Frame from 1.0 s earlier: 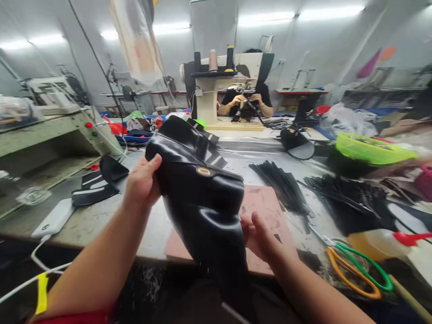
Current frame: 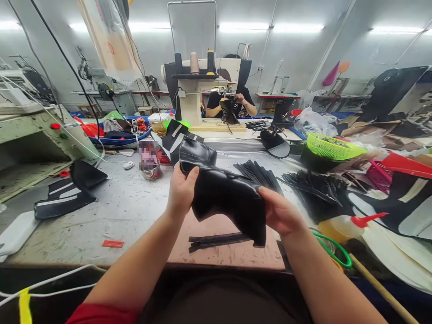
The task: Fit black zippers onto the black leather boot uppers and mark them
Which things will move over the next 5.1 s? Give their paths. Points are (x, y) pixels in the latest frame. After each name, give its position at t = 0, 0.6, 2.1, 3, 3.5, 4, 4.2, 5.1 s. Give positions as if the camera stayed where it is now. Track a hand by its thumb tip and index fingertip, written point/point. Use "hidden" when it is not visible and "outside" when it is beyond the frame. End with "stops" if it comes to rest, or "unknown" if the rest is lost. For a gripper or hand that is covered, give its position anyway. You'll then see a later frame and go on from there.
black leather boot upper with gold buckle: (224, 196) (233, 198) (248, 243) (241, 242) (231, 175) (222, 207) stops
left hand: (198, 167)/(194, 163) (196, 179)/(204, 167) (205, 192)/(207, 190) (195, 180)/(198, 183) (212, 184)/(214, 185) (219, 234)/(218, 239) (219, 235)/(218, 240) (223, 241)/(226, 241)
right hand: (257, 189)/(254, 194) (274, 181)/(276, 175) (279, 211)/(278, 219) (275, 202)/(266, 198) (252, 180)/(246, 173) (255, 232)/(244, 225) (256, 232)/(244, 226) (266, 209)/(268, 212)

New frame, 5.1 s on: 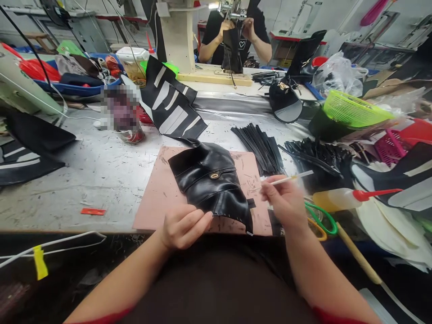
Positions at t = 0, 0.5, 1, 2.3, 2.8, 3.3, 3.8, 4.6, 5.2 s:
black leather boot upper with gold buckle: (211, 183) (208, 179) (207, 178) (210, 173) (207, 172) (207, 173) (208, 176) stops
white marking pen with yellow band: (289, 178) (240, 199) (235, 203) (259, 194) (250, 186) (241, 189) (248, 196) (242, 209) (259, 213)
left hand: (207, 218)/(211, 219) (210, 223)/(211, 223) (211, 223)/(211, 223) (212, 197)/(212, 189) (214, 197)/(212, 189) (214, 197)/(213, 190) (212, 210)/(215, 209) (214, 227)/(215, 226) (211, 214)/(214, 214)
right hand: (261, 184)/(262, 186) (225, 205)/(224, 210) (223, 206)/(223, 212) (239, 195)/(236, 196) (232, 190)/(231, 195) (228, 191)/(227, 195) (235, 198)/(233, 202) (231, 210)/(230, 215) (241, 208)/(234, 203)

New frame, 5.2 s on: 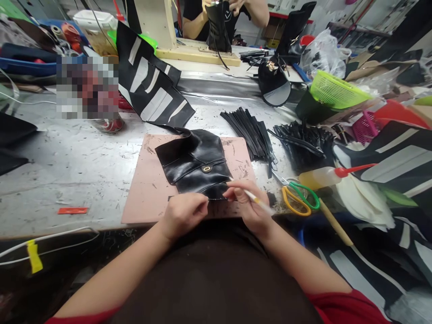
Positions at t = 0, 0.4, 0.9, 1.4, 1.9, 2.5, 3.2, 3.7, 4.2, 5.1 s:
white marking pen with yellow band: (251, 196) (225, 187) (224, 186) (225, 187) (243, 195) (229, 190) (232, 189) (243, 214) (234, 210) (245, 206)
left hand: (204, 202)/(207, 202) (204, 186)/(200, 181) (204, 185)/(199, 181) (204, 184)/(199, 181) (205, 185)/(200, 183) (205, 186)/(202, 186) (205, 190)/(202, 189) (207, 218)/(206, 218) (209, 220)/(210, 219) (207, 196)/(207, 188)
right hand: (233, 192)/(227, 188) (218, 185)/(213, 185) (216, 182)/(212, 183) (217, 184)/(213, 185) (221, 188)/(211, 184) (215, 188)/(215, 195) (219, 185)/(218, 192) (233, 210)/(229, 215) (222, 207)/(223, 215) (233, 203)/(229, 208)

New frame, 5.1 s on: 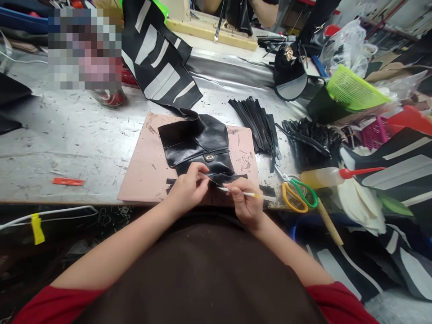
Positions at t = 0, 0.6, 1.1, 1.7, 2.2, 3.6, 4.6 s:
white marking pen with yellow band: (245, 193) (241, 193) (246, 189) (239, 193) (253, 196) (251, 188) (242, 208)
left hand: (206, 180)/(207, 173) (205, 177)/(205, 170) (205, 194)/(208, 189) (202, 202)/(207, 203) (203, 202)/(207, 203) (207, 202)/(206, 204) (205, 203)/(209, 201)
right hand: (233, 189)/(228, 193) (227, 186)/(223, 190) (235, 184)/(230, 191) (228, 189)/(226, 197) (235, 190)/(227, 187) (248, 182)/(242, 184) (236, 202)/(225, 196)

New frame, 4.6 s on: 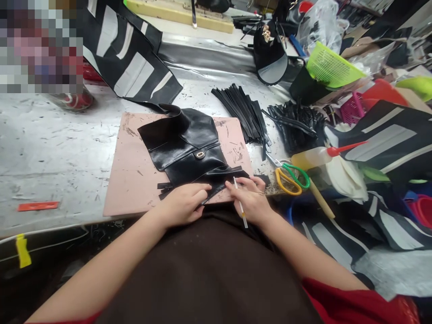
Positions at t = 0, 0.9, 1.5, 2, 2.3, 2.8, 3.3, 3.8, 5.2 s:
white marking pen with yellow band: (240, 202) (234, 206) (249, 192) (249, 192) (249, 194) (260, 184) (234, 173) (234, 174) (231, 176)
left hand: (202, 204)/(206, 202) (206, 211)/(213, 195) (216, 205)/(224, 185) (223, 205)/(231, 180) (211, 199)/(215, 189) (204, 190)/(206, 186) (199, 177)/(197, 176) (199, 178)/(199, 178) (202, 189)/(203, 188)
right hand: (233, 197)/(221, 194) (231, 194)/(220, 193) (246, 185)/(242, 184) (246, 185)/(241, 185) (245, 186)/(241, 187) (242, 185)/(231, 177) (224, 171)/(214, 173) (224, 174)/(219, 178) (220, 176)/(217, 182)

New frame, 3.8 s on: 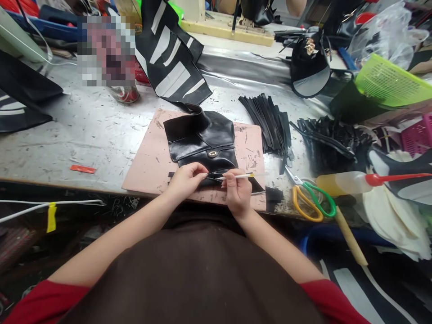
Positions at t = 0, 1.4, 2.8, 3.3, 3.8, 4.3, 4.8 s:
white marking pen with yellow band: (240, 176) (237, 177) (241, 178) (241, 184) (241, 183) (238, 183) (234, 185)
left hand: (206, 174)/(207, 174) (206, 185)/(209, 184) (203, 182)/(204, 182) (204, 177)/(200, 177) (205, 178)/(200, 178) (200, 199)/(208, 198) (198, 200)/(208, 200)
right hand: (229, 174)/(224, 177) (225, 175)/(222, 181) (232, 179)/(228, 184) (228, 182)/(224, 185) (228, 181)/(224, 184) (227, 184)/(224, 190) (222, 187)/(220, 192)

